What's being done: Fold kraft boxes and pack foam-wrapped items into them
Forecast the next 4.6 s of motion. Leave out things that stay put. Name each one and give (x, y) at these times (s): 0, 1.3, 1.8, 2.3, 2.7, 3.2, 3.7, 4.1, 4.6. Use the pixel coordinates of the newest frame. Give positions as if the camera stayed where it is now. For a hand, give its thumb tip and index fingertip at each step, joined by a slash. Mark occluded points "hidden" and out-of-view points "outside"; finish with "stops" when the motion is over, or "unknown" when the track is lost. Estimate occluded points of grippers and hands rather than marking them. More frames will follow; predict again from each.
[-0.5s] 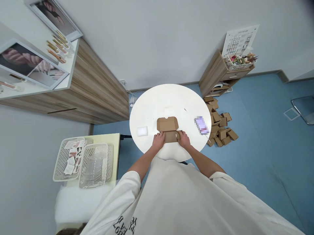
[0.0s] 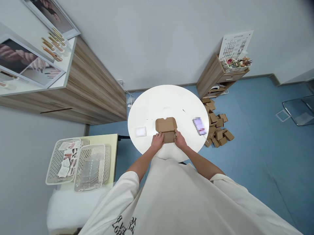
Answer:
white foam-wrapped item: (141, 132) (141, 132) (141, 132) (141, 132) (151, 133) (167, 137) stops
left hand: (163, 142)/(164, 135) (162, 143)/(164, 136) (150, 136)/(151, 131) (140, 133)/(137, 132) (151, 135)/(148, 133) (164, 138)/(163, 134) (162, 138)/(165, 136) (155, 126)/(154, 124) (152, 122)/(157, 124)
right hand: (176, 138)/(175, 129) (174, 141)/(170, 131) (173, 142)/(169, 132) (173, 142)/(169, 132) (173, 142)/(170, 132) (173, 142)/(170, 132) (173, 137)/(172, 131) (175, 124)/(176, 121) (180, 120)/(175, 120)

